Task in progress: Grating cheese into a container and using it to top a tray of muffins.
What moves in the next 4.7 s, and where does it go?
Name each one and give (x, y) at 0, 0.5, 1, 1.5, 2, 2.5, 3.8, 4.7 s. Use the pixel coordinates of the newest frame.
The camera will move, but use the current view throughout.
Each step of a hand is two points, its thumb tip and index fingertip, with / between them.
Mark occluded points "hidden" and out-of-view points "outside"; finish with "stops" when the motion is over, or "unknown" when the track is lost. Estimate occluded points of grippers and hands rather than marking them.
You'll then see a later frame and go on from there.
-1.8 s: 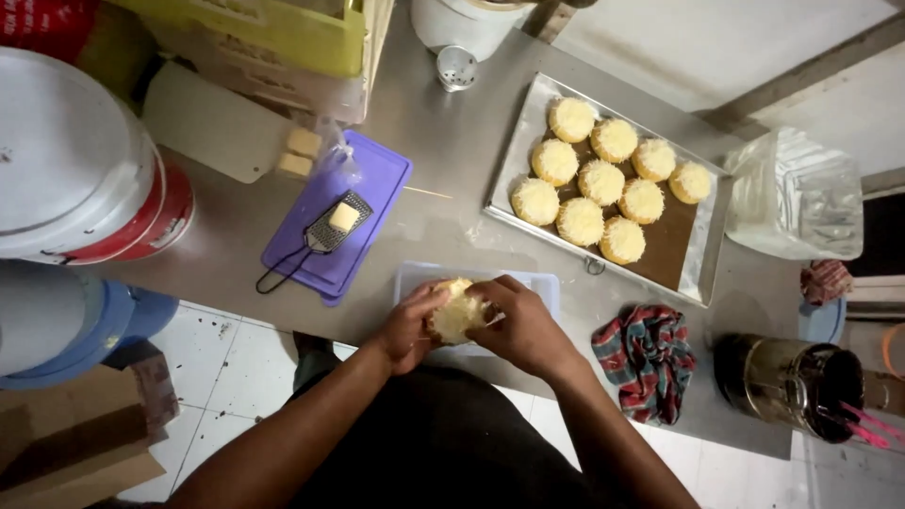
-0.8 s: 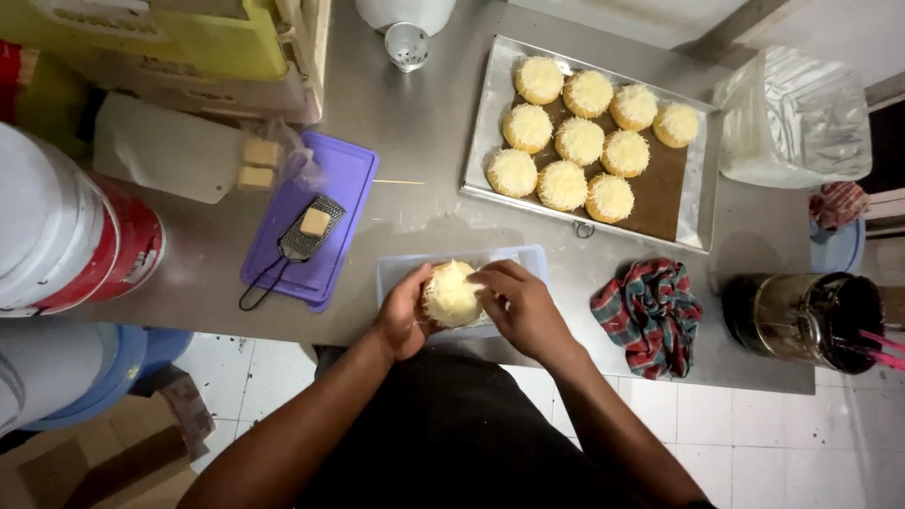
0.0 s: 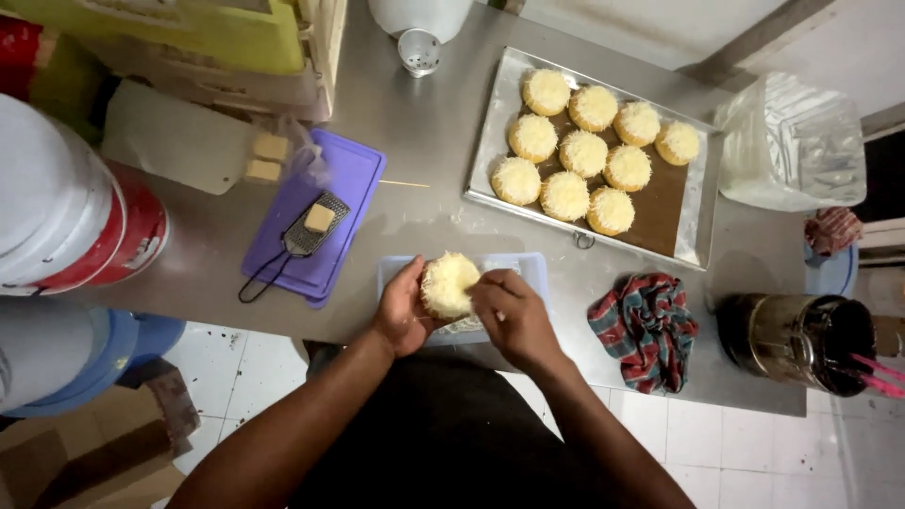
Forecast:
cheese-topped muffin: (450, 284) (454, 280) (456, 291) (458, 294) (454, 288) (452, 288) (461, 298) (462, 304)
left hand: (423, 257)/(454, 263) (424, 253)/(455, 256) (426, 260)/(457, 261) (438, 268)/(461, 266) (423, 262)/(453, 262) (425, 264)/(455, 263) (432, 268)/(460, 265) (436, 268)/(465, 269)
right hand: (473, 299)/(465, 295) (476, 303)/(468, 303) (482, 295)/(468, 287) (463, 321)/(458, 299) (478, 310)/(471, 309) (463, 318)/(456, 317) (493, 289)/(494, 285) (472, 285)/(463, 277)

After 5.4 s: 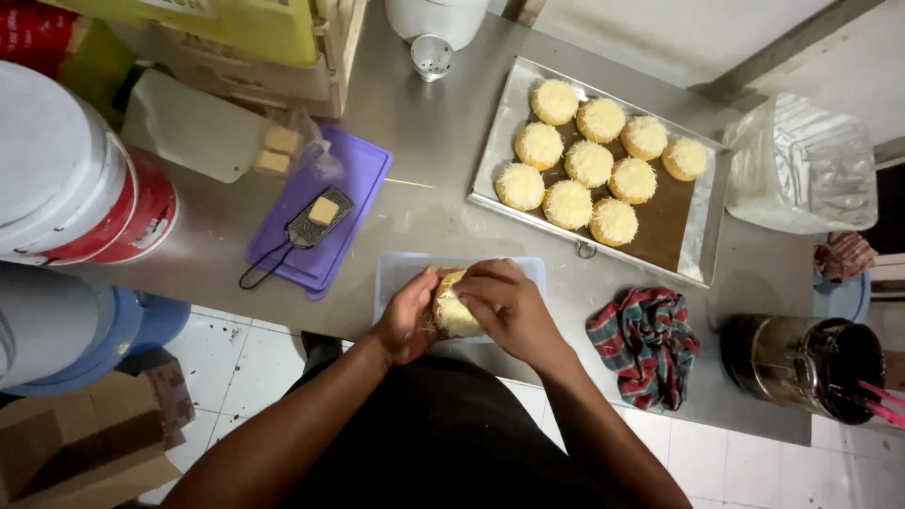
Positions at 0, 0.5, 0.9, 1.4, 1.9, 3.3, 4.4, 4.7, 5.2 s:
cheese-topped muffin: (458, 303) (458, 294) (456, 292) (455, 291) (462, 285) (477, 290) (664, 217) stops
small cheese block: (324, 211) (324, 211) (324, 211) (324, 211) (324, 211) (324, 211) (324, 211) (324, 211) (357, 213)
left hand: (434, 265)/(467, 272) (426, 257)/(463, 263) (425, 255)/(461, 262) (417, 254)/(455, 260) (413, 248)/(459, 254) (447, 275)/(472, 271) (370, 340)/(365, 319) (311, 280)/(297, 254) (353, 228)/(362, 206)
right hand: (465, 291)/(456, 287) (459, 325)/(456, 272) (456, 320)/(453, 268) (500, 306)/(492, 273) (451, 334)/(501, 241) (470, 321)/(519, 243) (653, 218)/(684, 205) (671, 276)/(709, 248) (591, 319)/(605, 294)

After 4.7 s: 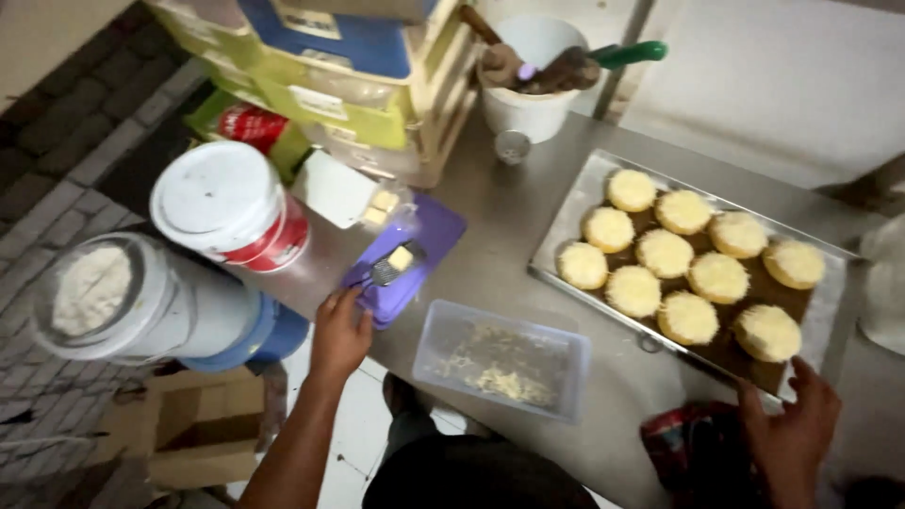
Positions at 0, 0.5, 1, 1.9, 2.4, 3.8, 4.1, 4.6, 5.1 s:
clear plastic container: (501, 361) (501, 361) (501, 361) (501, 361) (501, 361) (501, 361) (487, 360) (439, 402) (354, 360)
small metal hand grater: (392, 269) (392, 269) (392, 269) (392, 269) (392, 269) (413, 226) stops
small cheese block: (400, 257) (420, 264) (429, 338) (436, 329) (440, 324) (440, 324) (437, 326) (393, 358) (305, 391)
cheese blocks in plastic wrap: (380, 208) (380, 208) (380, 208) (378, 210) (503, 342) (504, 349) (502, 352) (455, 396) (367, 342)
red and green plaid cloth: (696, 450) (696, 450) (696, 450) (696, 450) (696, 450) (705, 447) (696, 451) (627, 385) (531, 306)
left hand: (369, 310)/(364, 287) (412, 275)/(423, 258) (411, 318)/(427, 300) (340, 219)/(341, 194) (355, 286)/(372, 264) (404, 259)/(400, 241) (426, 343)/(425, 331) (372, 377)/(373, 355) (299, 405)/(291, 390)
right hand: (743, 385)/(797, 360) (620, 404)/(637, 380) (454, 312)/(462, 292) (364, 217)/(375, 185) (466, 332)/(504, 317) (671, 439)/(698, 441) (679, 421)/(757, 414) (613, 375)/(628, 334) (531, 316)/(534, 268)

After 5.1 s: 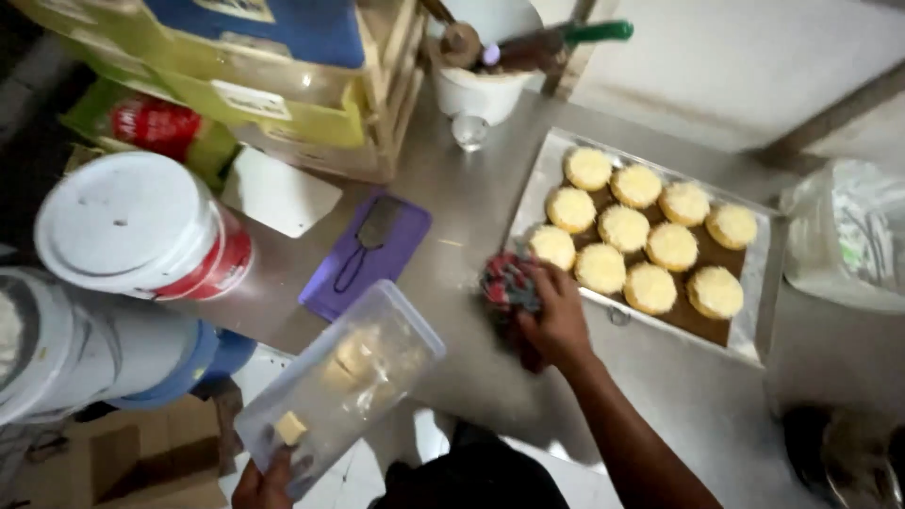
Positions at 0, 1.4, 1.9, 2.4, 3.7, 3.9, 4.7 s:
clear plastic container: (341, 386) (264, 501) (300, 497) (337, 493) (303, 468) (260, 444) (347, 349)
small cheese block: (290, 427) outside outside (280, 507) (241, 490) (210, 476) (286, 380)
cheese blocks in plastic wrap: (349, 362) (263, 474) (306, 473) (349, 472) (313, 443) (269, 416) (347, 328)
red and green plaid cloth: (515, 300) (643, 387) (643, 387) (643, 387) (517, 308) (480, 352) (455, 428)
left hand: (288, 446)/(273, 429) outside unknown
right hand: (521, 314)/(521, 265) (435, 285)/(435, 273) (372, 385)/(373, 375) (515, 381)/(544, 347) (472, 302)/(482, 269) (430, 346)/(441, 339) (487, 453)/(467, 417)

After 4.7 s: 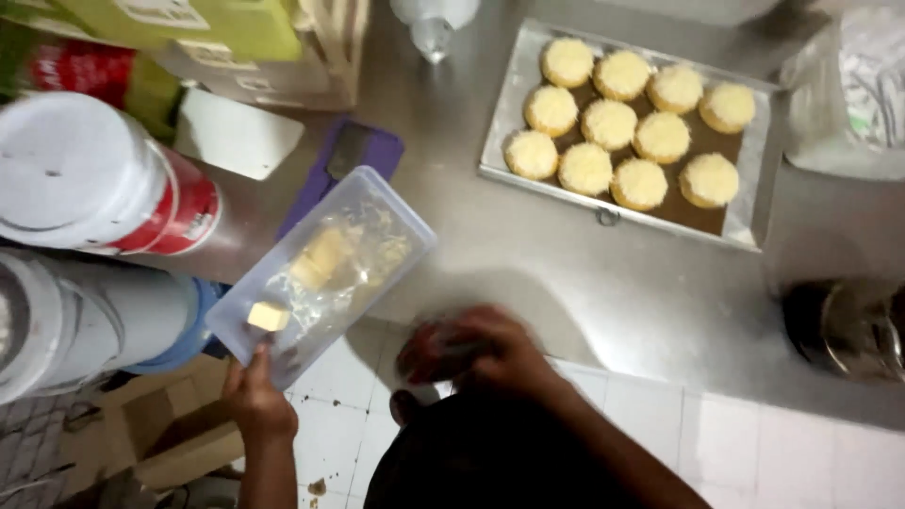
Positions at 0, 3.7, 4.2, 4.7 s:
purple plastic lid: (344, 170) (370, 204) (359, 201) (317, 115)
small metal hand grater: (346, 153) hidden hidden (362, 239)
cheese blocks in plastic wrap: (322, 257) hidden hidden (302, 257)
red and green plaid cloth: (452, 348) hidden hidden (463, 272)
right hand: (480, 362)/(456, 330) (362, 211)/(345, 187) (360, 246)/(309, 192) (334, 114)/(304, 114)

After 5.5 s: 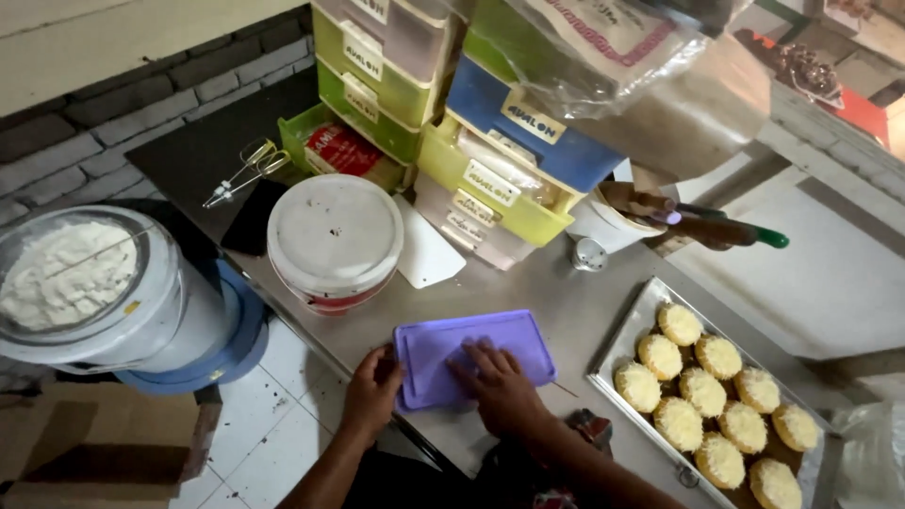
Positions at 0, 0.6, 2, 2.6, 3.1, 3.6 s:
clear plastic container: (467, 379) (471, 354) (511, 341) (525, 370) (562, 323) (558, 314)
purple plastic lid: (472, 359) (470, 344) (516, 331) (530, 363) (569, 315) (563, 305)
thin wooden skewer: (566, 390) hidden (559, 371) (573, 389) (589, 410) (533, 295)
left hand: (404, 365)/(397, 350) (447, 374)/(437, 326) (474, 378)/(469, 312) (485, 439)/(494, 351) (508, 346)/(508, 311) (393, 391)/(408, 378)
right hand: (483, 399)/(451, 361) (499, 347)/(514, 310) (574, 384)/(574, 381) (611, 381)/(602, 369) (574, 477)/(583, 464) (516, 333)/(519, 323)

